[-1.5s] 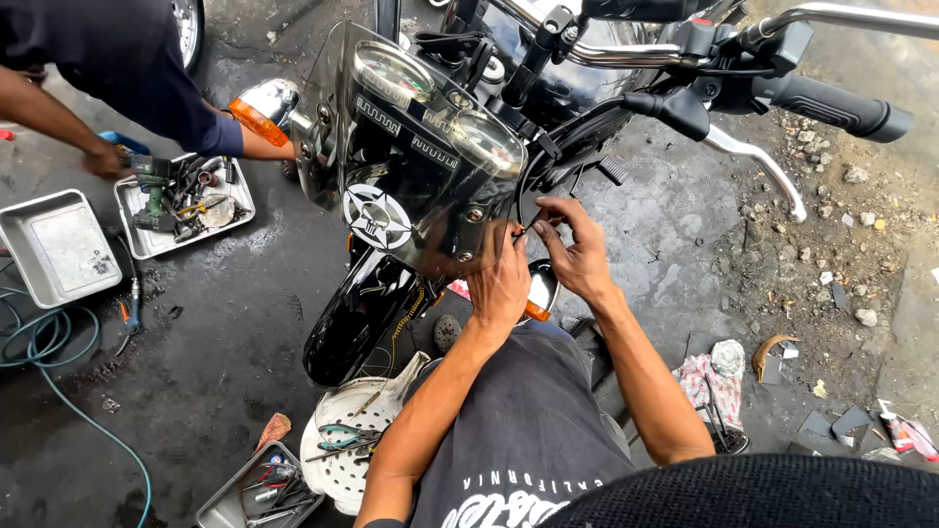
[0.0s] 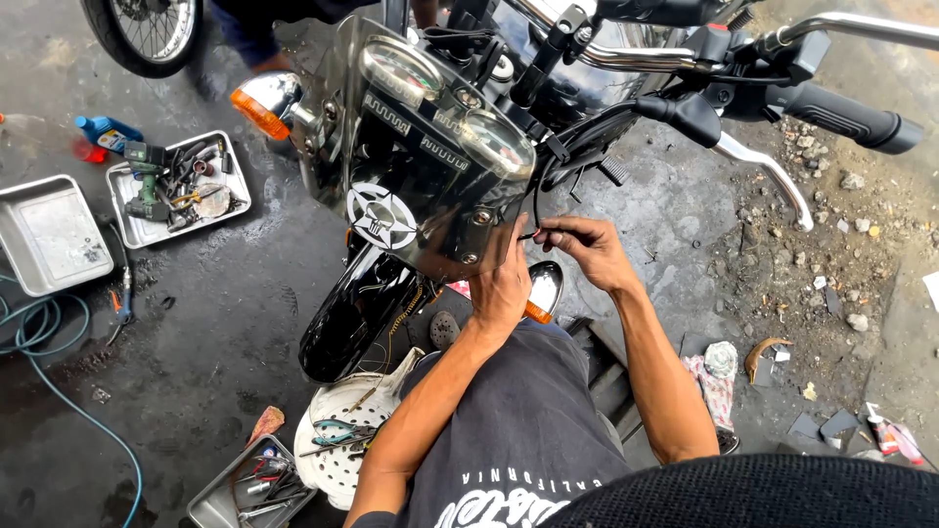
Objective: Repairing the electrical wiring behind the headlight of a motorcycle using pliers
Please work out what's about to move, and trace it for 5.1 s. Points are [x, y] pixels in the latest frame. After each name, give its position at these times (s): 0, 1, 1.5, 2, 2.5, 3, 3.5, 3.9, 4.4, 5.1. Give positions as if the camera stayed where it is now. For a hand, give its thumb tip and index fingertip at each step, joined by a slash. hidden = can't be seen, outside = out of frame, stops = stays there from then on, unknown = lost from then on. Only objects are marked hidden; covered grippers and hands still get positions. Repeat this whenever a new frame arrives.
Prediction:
left hand: [521, 238]/[528, 213] [534, 244]/[529, 239] [519, 244]/[526, 222] [519, 243]/[523, 220] [519, 242]/[532, 224] [535, 244]/[530, 237] [520, 245]/[531, 219] [521, 244]/[526, 220] [534, 244]/[533, 231] [536, 242]/[530, 236]
right hand: [551, 238]/[540, 224] [539, 222]/[552, 234] [526, 236]/[521, 224] [517, 257]/[536, 242] [550, 242]/[547, 227] [536, 224]/[551, 231] [528, 240]/[524, 232] [514, 253]/[528, 247] [554, 236]/[551, 225] [539, 221]/[552, 230]

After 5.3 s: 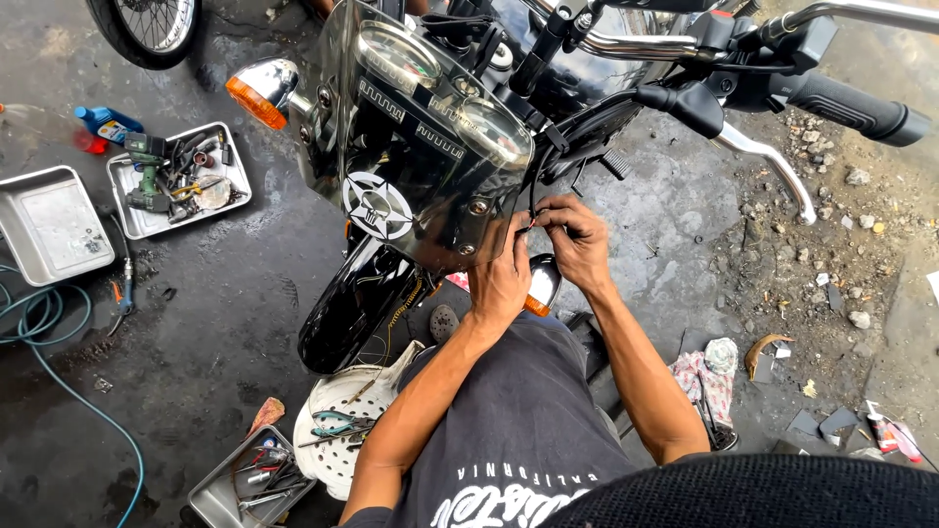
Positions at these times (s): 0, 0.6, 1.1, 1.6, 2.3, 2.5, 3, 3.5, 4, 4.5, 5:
right hand: [539, 215]/[535, 226] [525, 260]/[534, 246] [541, 238]/[536, 236] [533, 225]/[535, 222] [532, 229]/[532, 220] [531, 237]/[521, 237] [532, 241]/[536, 226] [533, 236]/[534, 233] [540, 224]/[538, 229] [543, 220]/[537, 217] [546, 236]/[543, 228]

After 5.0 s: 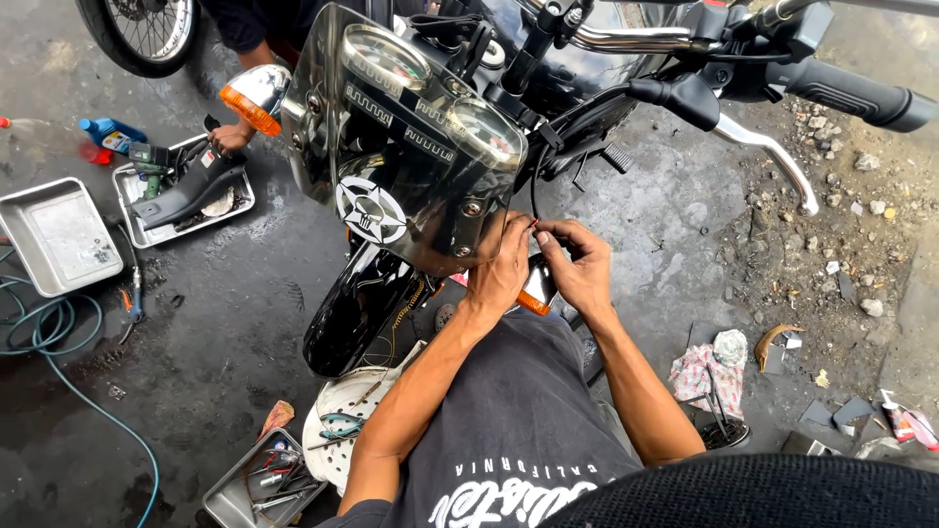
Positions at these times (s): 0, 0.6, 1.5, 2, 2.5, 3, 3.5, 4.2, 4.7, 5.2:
left hand: [525, 226]/[534, 215] [517, 227]/[526, 193] [525, 229]/[536, 219] [529, 231]/[538, 224] [534, 234]/[537, 228] [537, 225]/[535, 232] [544, 226]/[535, 229] [499, 337]/[487, 293] [384, 435]/[381, 436] [384, 462]/[382, 459]
right hand: [542, 234]/[538, 226] [528, 238]/[526, 230] [540, 227]/[542, 220] [540, 226]/[539, 227] [545, 219]/[544, 219] [550, 223]/[550, 222] [550, 225]/[551, 224] [577, 230]/[577, 229] [565, 333]/[559, 330] [538, 357]/[539, 348]

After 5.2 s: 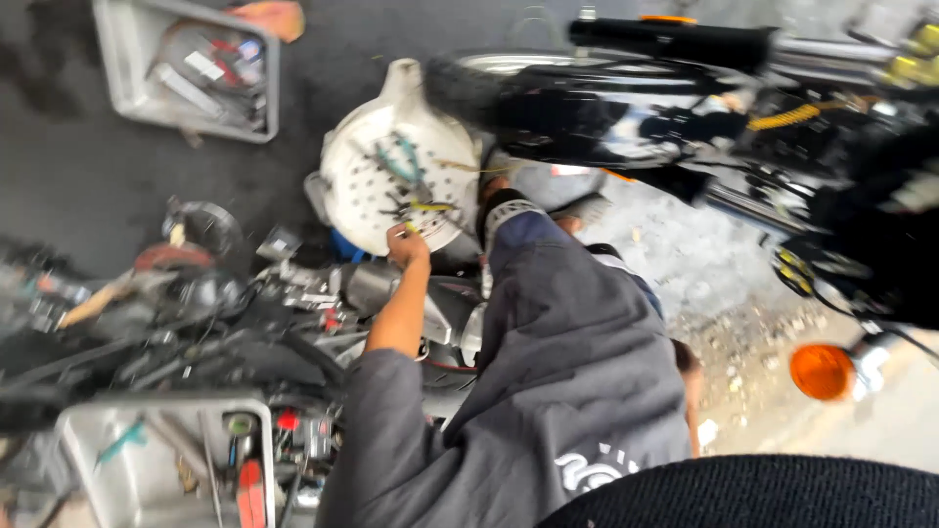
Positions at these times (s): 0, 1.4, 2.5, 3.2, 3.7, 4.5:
roll of black electrical tape: [408, 230] hidden hidden [489, 248] [561, 239] hidden
left hand: [404, 227]/[403, 223] [569, 247]/[561, 240] [478, 255]/[476, 254] [505, 240]/[494, 241] [580, 235]/[572, 230] [615, 279]/[608, 276]
right hand: [651, 333]/[649, 322] outside [644, 321]/[638, 304] [671, 341]/[673, 329] [703, 351]/[696, 338] [705, 331]/[687, 316]

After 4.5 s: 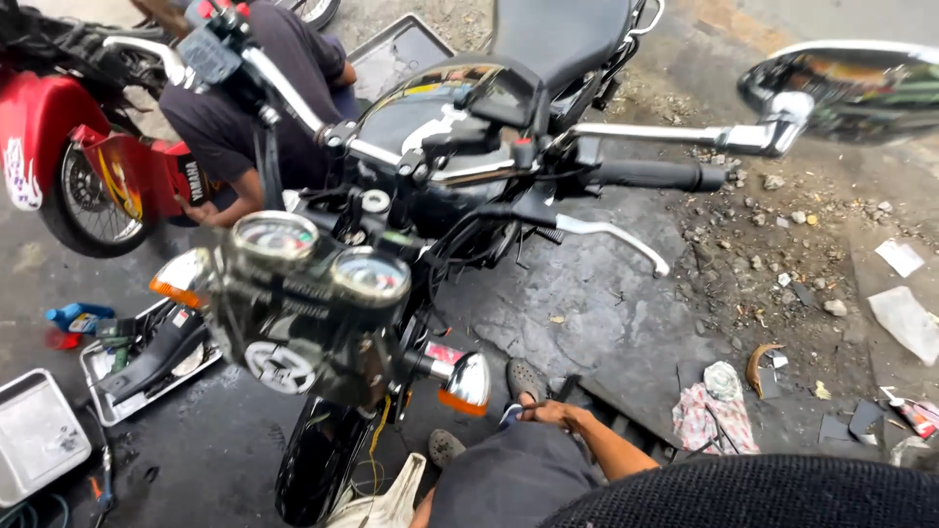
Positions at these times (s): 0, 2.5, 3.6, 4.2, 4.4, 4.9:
roll of black electrical tape: hidden [371, 517] [389, 512] [415, 499] [404, 507] [378, 526]
left hand: [452, 478]/[457, 476] outside [325, 511]/[330, 506] [412, 519]/[402, 516] outside outside
right hand: [517, 415]/[520, 409] [400, 484]/[395, 465] [374, 518]/[383, 515] [414, 510]/[420, 502] outside/[421, 524] [379, 518]/[388, 506]

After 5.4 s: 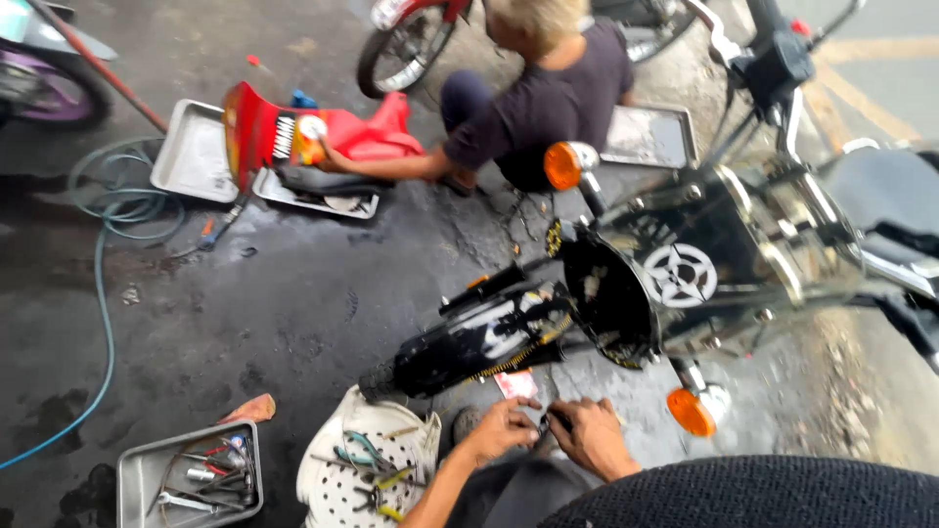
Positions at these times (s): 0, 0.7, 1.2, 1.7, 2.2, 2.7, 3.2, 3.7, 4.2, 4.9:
roll of black electrical tape: [558, 421] [569, 423] [584, 425] hidden hidden hidden [377, 465] [383, 458] stops
strip of black electrical tape: [540, 431] [538, 431] [539, 430] [534, 439] [498, 485] outside outside [450, 427] [721, 445] [762, 398]
left hand: [537, 437]/[539, 411] [524, 441]/[527, 399] [515, 439]/[522, 397] [551, 462]/[544, 419] [527, 457]/[531, 445] [468, 498]/[465, 503] outside [453, 429]/[465, 429] [731, 453]/[739, 459] [748, 404]/[755, 387]
right hand: [550, 420]/[553, 422] [554, 417]/[553, 413] [567, 426]/[566, 425] [546, 434]/[551, 432] [515, 441]/[528, 437] [475, 451]/[485, 448] [388, 474]/[356, 474] [454, 435]/[440, 414] [709, 456]/[709, 436] [766, 407]/[772, 407]

